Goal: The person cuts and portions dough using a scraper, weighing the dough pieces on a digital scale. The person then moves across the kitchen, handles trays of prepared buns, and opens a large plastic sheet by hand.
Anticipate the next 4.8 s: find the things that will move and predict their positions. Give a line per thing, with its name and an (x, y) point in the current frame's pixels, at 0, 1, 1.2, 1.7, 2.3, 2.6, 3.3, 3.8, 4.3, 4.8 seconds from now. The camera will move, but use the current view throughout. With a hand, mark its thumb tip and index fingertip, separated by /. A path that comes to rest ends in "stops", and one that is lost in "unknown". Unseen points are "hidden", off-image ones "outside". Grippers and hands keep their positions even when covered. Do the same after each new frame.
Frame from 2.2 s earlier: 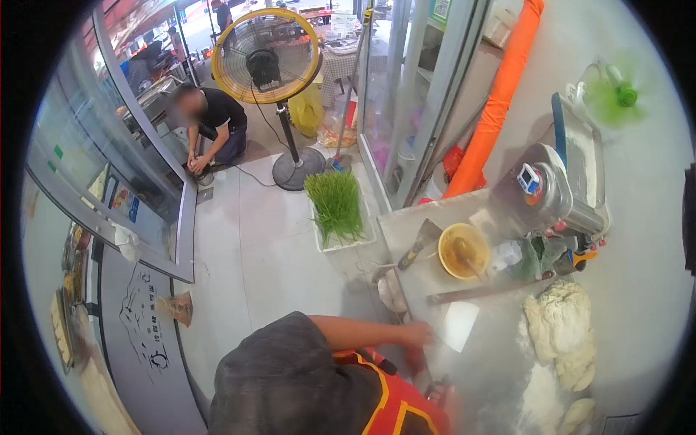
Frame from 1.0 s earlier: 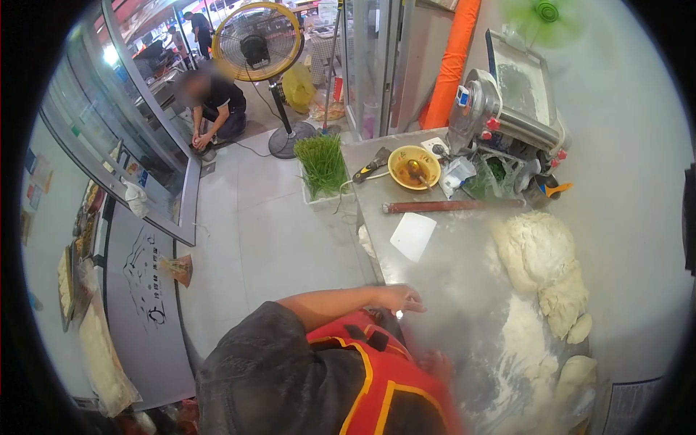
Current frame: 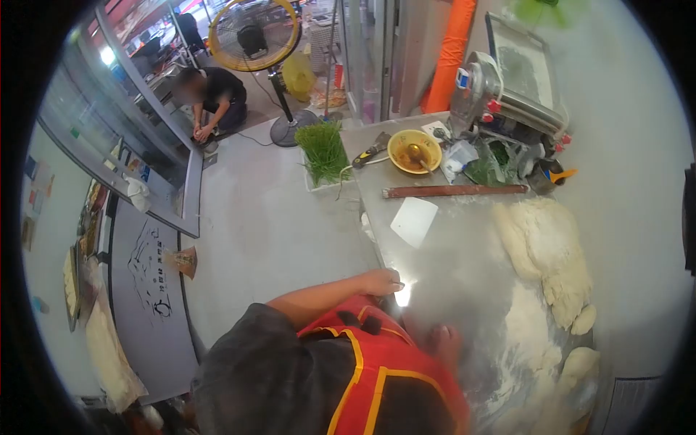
white plastic scraper: (414, 221) (414, 221) (414, 221) (414, 221) (420, 216) (417, 220) (426, 202) (422, 206) (423, 199) (416, 190)
left hand: (403, 287)/(394, 287) (386, 283)/(381, 276) (388, 275)/(379, 265) (395, 245)/(383, 234) (413, 240)/(398, 215) (408, 236)/(392, 216) (413, 205)/(413, 203) (407, 217)/(420, 204) (414, 210)/(419, 202) (427, 227)/(433, 209)

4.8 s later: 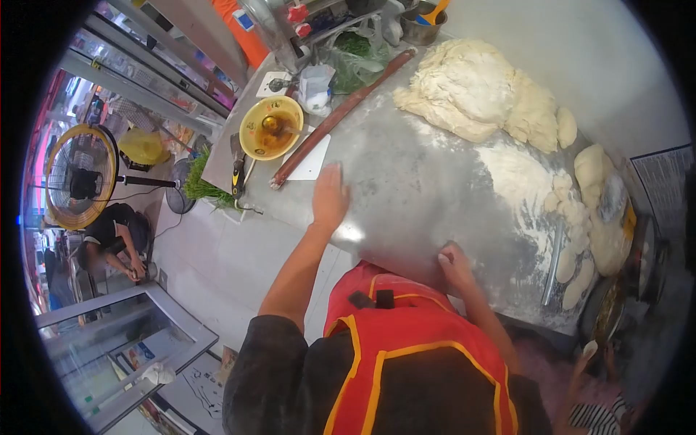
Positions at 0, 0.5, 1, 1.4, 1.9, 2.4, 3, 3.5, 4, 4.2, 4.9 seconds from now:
left hand: (347, 186)/(336, 164) (360, 135)/(361, 130) (363, 92)/(363, 92) (359, 72)/(361, 64) (225, 239)/(193, 239) (250, 363)/(228, 367) (327, 317)/(315, 309) (349, 280)/(346, 280) (359, 206)/(362, 205) (359, 204)/(361, 202) (326, 314)/(328, 312)
right hand: (442, 256)/(444, 253) (458, 265)/(458, 261) (459, 267)/(460, 263) (457, 264)/(459, 258) (458, 246)/(457, 238) (457, 254)/(462, 226) (438, 258)/(449, 227) (384, 237)/(377, 214) (393, 232)/(385, 208) (393, 233)/(382, 208) (385, 240)/(383, 215)

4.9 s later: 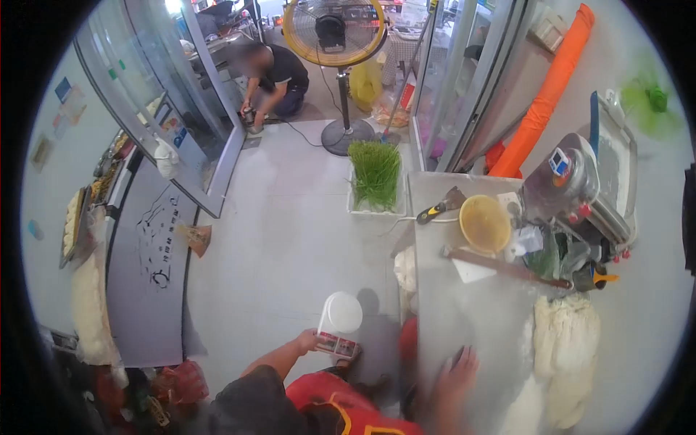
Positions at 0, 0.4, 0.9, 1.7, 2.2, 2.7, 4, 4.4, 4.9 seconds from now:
white and red digital scale: (340, 324) (348, 341) (435, 359) (471, 327) (474, 323) (475, 320) (469, 306) stops
left hand: (326, 338)/(326, 338) (325, 354)/(330, 349) (410, 372)/(416, 366) (453, 326)/(449, 327) (447, 325)/(441, 321) (443, 320)/(440, 319) (438, 282)/(436, 281) (476, 366)/(486, 360) (476, 425)/(486, 421)
right hand: (449, 362)/(469, 349) (450, 362)/(468, 351) (459, 382)/(469, 369) (473, 350)/(488, 344) (472, 348)/(490, 341) (461, 349)/(487, 347) (463, 343)/(482, 340) outside outside

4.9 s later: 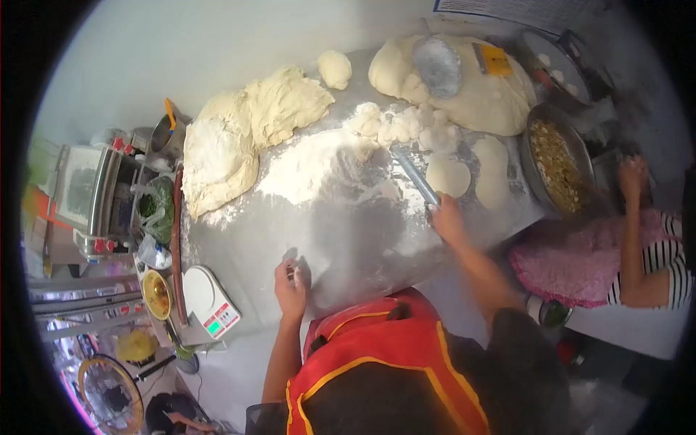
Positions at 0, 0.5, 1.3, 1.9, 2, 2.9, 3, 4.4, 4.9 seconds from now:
metal rolling pin: (418, 181) (423, 208) (363, 71) (366, 81) stops
yellow dough scraper: (493, 60) (493, 60) (493, 60) (494, 60) (493, 49) (277, 158) (276, 161) (290, 170) (278, 205)
left hand: (296, 272)/(289, 261) (318, 253)/(308, 238) (325, 204)/(304, 189) (327, 207)/(306, 192) (327, 202)/(304, 189) (297, 243)/(274, 232) (291, 251)/(269, 240) (275, 256)/(258, 246) (268, 254)/(257, 246)
right hand: (431, 207)/(438, 198) (433, 220)/(426, 224) (375, 94)/(371, 83) (494, 63)/(500, 64) (495, 48)/(500, 50) (297, 144)/(284, 142) (298, 146)/(285, 145) (314, 151)/(298, 151) (295, 218)/(296, 204)

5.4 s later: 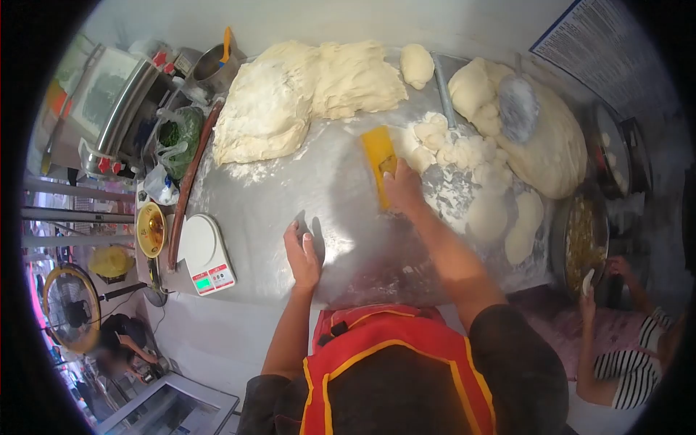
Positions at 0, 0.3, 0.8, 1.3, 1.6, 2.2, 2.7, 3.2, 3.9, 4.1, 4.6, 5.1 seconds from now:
yellow dough scraper: (380, 163) (401, 154) (422, 147) (476, 192) (436, 204) (363, 231) (321, 236) (301, 171) (250, 95) (248, 102) (206, 118) (209, 125)
left hand: (306, 236)/(295, 222) (314, 235)/(303, 221) (374, 237)/(363, 213) (340, 214)/(321, 194) (394, 245)/(381, 220) (303, 231)/(300, 214) (267, 237)/(253, 216) (240, 131)/(213, 120) (256, 108)/(237, 94) (234, 127)/(214, 114) (232, 135)/(212, 127) (234, 157)/(226, 151)
right hand: (386, 174)/(397, 167) (407, 161)/(416, 157) (431, 158)/(435, 150) (485, 207)/(487, 199) (450, 217)/(453, 205) (377, 246)/(379, 231) (337, 256)/(342, 241) (312, 189)/(320, 176) (259, 109)/(267, 98) (263, 112)/(269, 101) (223, 123)/(215, 104) (224, 125)/(218, 118)

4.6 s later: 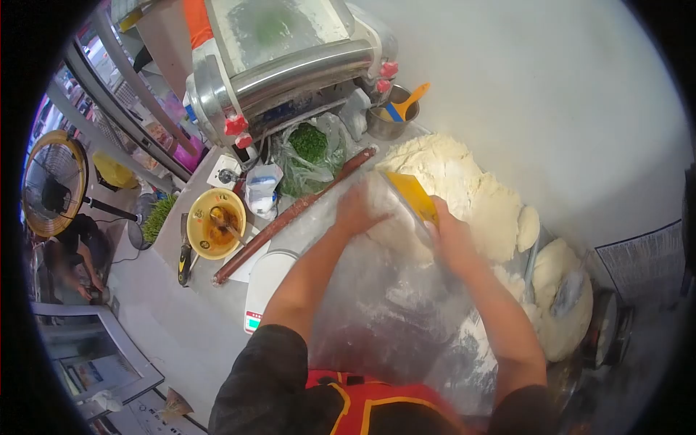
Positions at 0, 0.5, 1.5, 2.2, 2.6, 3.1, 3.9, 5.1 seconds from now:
yellow dough scraper: (411, 200) (376, 184) (437, 234) (483, 291) (446, 283) (371, 274) (478, 358) (495, 404)
cut piece of dough: (386, 225) (382, 222) (391, 239) (397, 247) (391, 245) (369, 232) (411, 335) (437, 265)
left hand: (385, 207)/(366, 179) (378, 234)/(370, 219) (395, 265)/(406, 245) (402, 286)/(410, 264) (417, 259)/(427, 240) (378, 260)/(379, 225) (410, 351)/(417, 332) (463, 278)/(458, 257)
right hand: (429, 226)/(433, 199) (395, 201)/(393, 189) (467, 258)/(446, 230) (485, 304)/(506, 279) (447, 291)/(471, 272) (382, 257)/(405, 235) (485, 366)/(505, 340) (495, 415)/(517, 400)

